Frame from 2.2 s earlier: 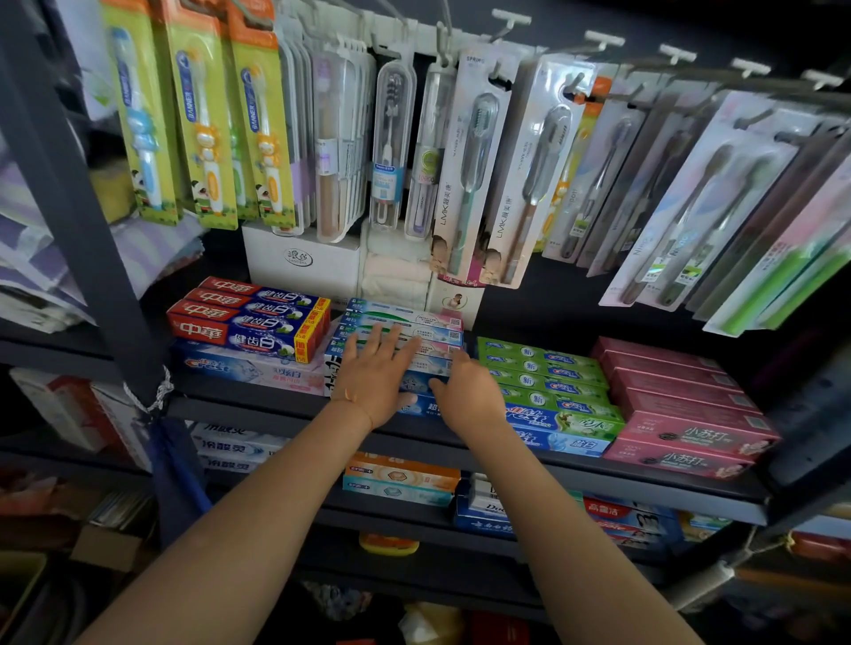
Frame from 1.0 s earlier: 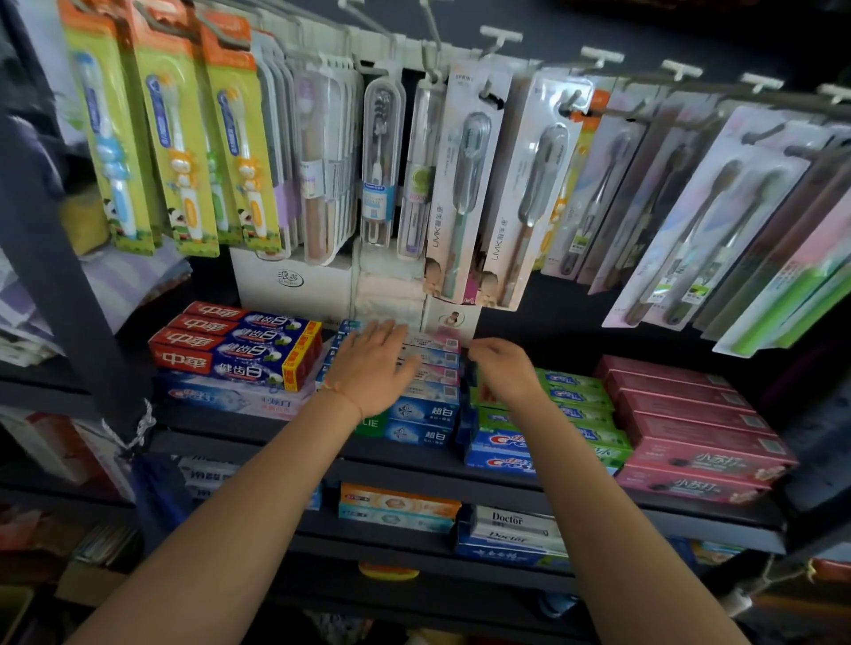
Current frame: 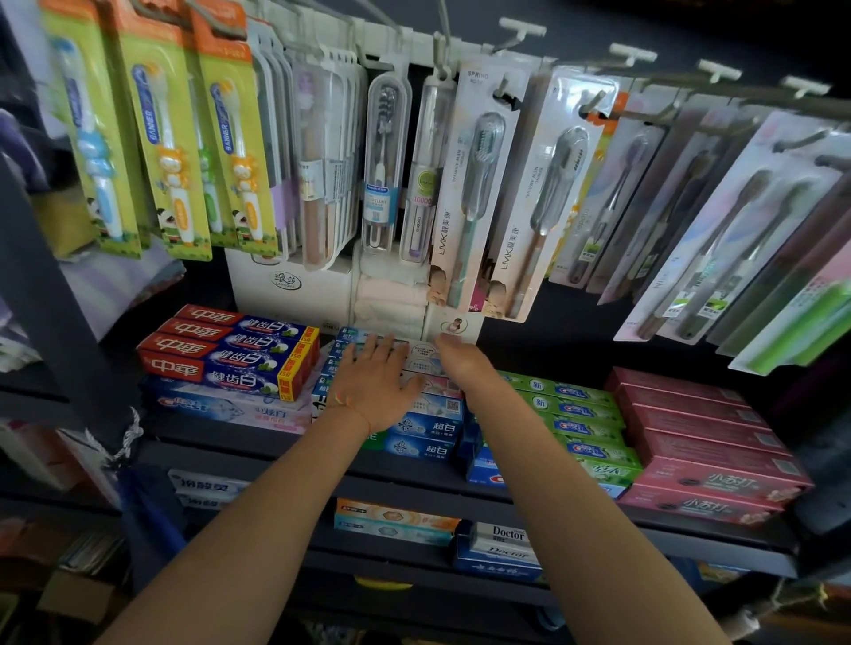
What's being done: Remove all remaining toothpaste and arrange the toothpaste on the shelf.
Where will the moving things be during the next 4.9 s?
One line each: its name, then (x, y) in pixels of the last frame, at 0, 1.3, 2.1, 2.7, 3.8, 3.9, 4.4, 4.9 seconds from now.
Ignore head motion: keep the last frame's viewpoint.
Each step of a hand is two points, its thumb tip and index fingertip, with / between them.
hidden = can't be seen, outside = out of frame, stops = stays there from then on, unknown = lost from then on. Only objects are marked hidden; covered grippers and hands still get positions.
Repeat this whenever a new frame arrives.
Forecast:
left hand: (420, 369)/(404, 335) (397, 377)/(377, 340) (352, 444)/(359, 438) (370, 452)/(376, 450) (501, 475)/(490, 440) (502, 476)/(500, 442) (504, 470)/(506, 439) (506, 463)/(495, 428)
right hand: (446, 339)/(434, 357) (428, 396)/(440, 364) (427, 474)/(449, 450) (458, 469)/(464, 443) (535, 478)/(540, 391) stops

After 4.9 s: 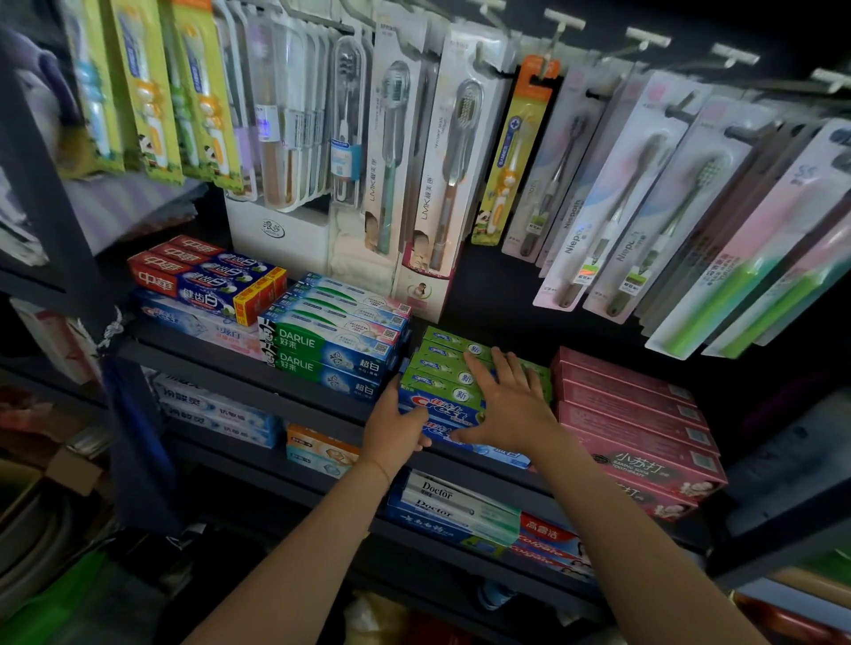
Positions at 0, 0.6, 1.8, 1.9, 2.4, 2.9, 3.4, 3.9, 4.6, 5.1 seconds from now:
stack of green and blue Crest toothpaste boxes: (475, 390) (475, 391) (460, 376) stops
left hand: (422, 409)/(419, 377) (421, 414)/(415, 372) (444, 419)/(457, 342) (445, 419)/(457, 342) (460, 422)/(464, 343) (458, 417)/(463, 343) (459, 419)/(462, 344) (475, 427)/(474, 335) (469, 432)/(480, 347) (466, 418)/(468, 352)
right hand: (450, 433)/(470, 347) (454, 436)/(475, 347) (433, 411)/(479, 338) (453, 399)/(512, 356) (476, 406)/(527, 404) (503, 408)/(517, 397) (518, 402)/(517, 390) (527, 378)/(516, 376) (522, 380)/(504, 374) (492, 433)/(530, 417)

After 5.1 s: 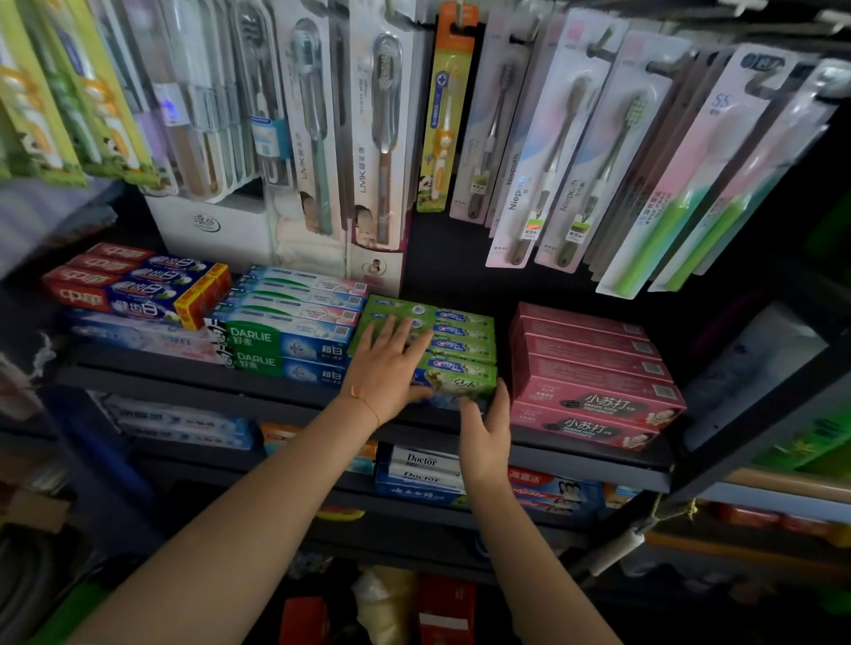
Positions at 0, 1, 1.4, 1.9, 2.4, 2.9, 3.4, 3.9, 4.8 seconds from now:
left hand: (438, 386)/(431, 321) (398, 436)/(379, 390) (398, 433)/(375, 384) (403, 440)/(393, 391) (405, 438)/(394, 388) (409, 436)/(400, 383) (401, 438)/(398, 385) (403, 386)/(409, 350) (426, 379)/(413, 324)
right hand: (464, 396)/(499, 375) (453, 414)/(467, 371) (431, 411)/(421, 354) (434, 393)/(419, 354) (439, 387)/(419, 355) (472, 422)/(475, 422) (479, 402)/(481, 408) (432, 329)/(438, 306) (432, 318)/(444, 297)

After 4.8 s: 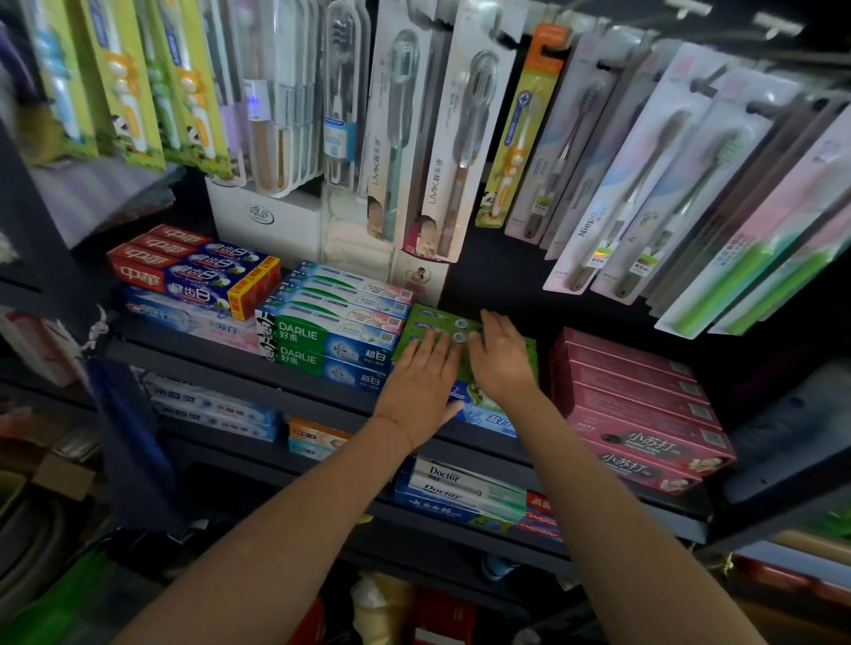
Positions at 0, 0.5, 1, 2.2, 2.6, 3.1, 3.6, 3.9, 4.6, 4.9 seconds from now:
left hand: (463, 395)/(455, 339) (465, 398)/(458, 340) (365, 368)/(361, 301) (324, 364)/(337, 328) (321, 362)/(337, 328) (317, 367)/(332, 334) (318, 367)/(332, 334) (354, 372)/(350, 305) (377, 381)/(374, 304) (377, 385)/(374, 304)
right hand: (475, 334)/(487, 314) (512, 372)/(532, 365) (425, 357)/(420, 339) (383, 385)/(387, 341) (378, 384)/(388, 338) (367, 365)/(380, 306) (364, 371)/(390, 303) (390, 385)/(441, 312) (379, 394)/(425, 327) (379, 389)/(419, 328)

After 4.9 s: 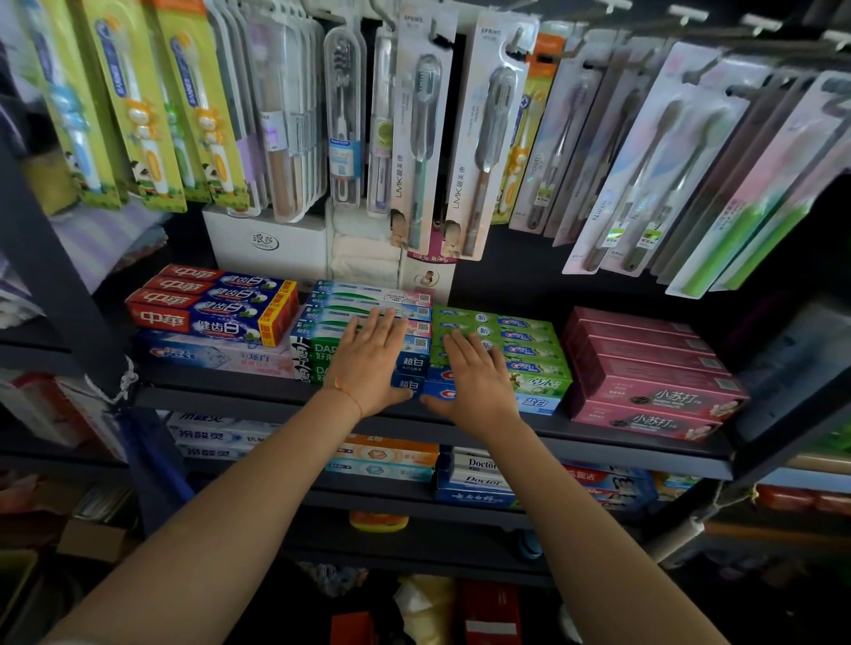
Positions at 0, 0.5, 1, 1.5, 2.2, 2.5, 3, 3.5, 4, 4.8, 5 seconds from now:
left hand: (418, 388)/(403, 311) (413, 378)/(406, 309) (426, 403)/(426, 405) (449, 408)/(436, 380) (450, 411)/(435, 380) (450, 410)/(435, 379) (380, 392)/(369, 368) (337, 387)/(312, 351) (377, 374)/(373, 354) (651, 423)/(657, 364) (647, 415)/(654, 366)
right hand: (422, 390)/(449, 327) (437, 385)/(449, 328) (540, 421)/(553, 403) (544, 422)/(561, 399) (552, 419)/(566, 394) (553, 418)/(564, 392) (475, 393)/(470, 369) (410, 383)/(410, 339) (428, 377)/(424, 349) (701, 406)/(742, 375) (695, 429)/(735, 404)

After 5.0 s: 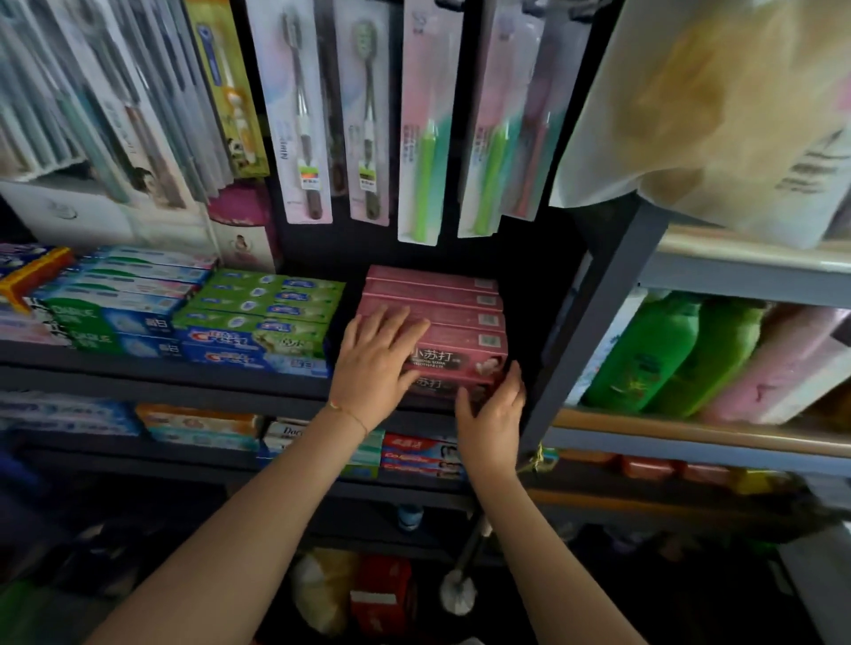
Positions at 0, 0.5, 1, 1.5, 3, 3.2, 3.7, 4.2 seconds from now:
stack of pink toothpaste boxes: (429, 328) (428, 331) (428, 329) (426, 327) (409, 325) stops
left hand: (416, 374)/(420, 322) (414, 376)/(416, 325) (420, 378)/(418, 316) (441, 379)/(443, 292) (423, 375)/(421, 286) (424, 374)/(421, 286) (426, 371)/(427, 288) (427, 369)/(427, 288)
right hand: (462, 388)/(512, 360) (489, 380)/(497, 372) (451, 370)/(497, 340) (439, 361)/(477, 331) (432, 385)/(461, 349) (432, 383)/(457, 347) (451, 387)/(462, 353) (454, 387)/(460, 358)

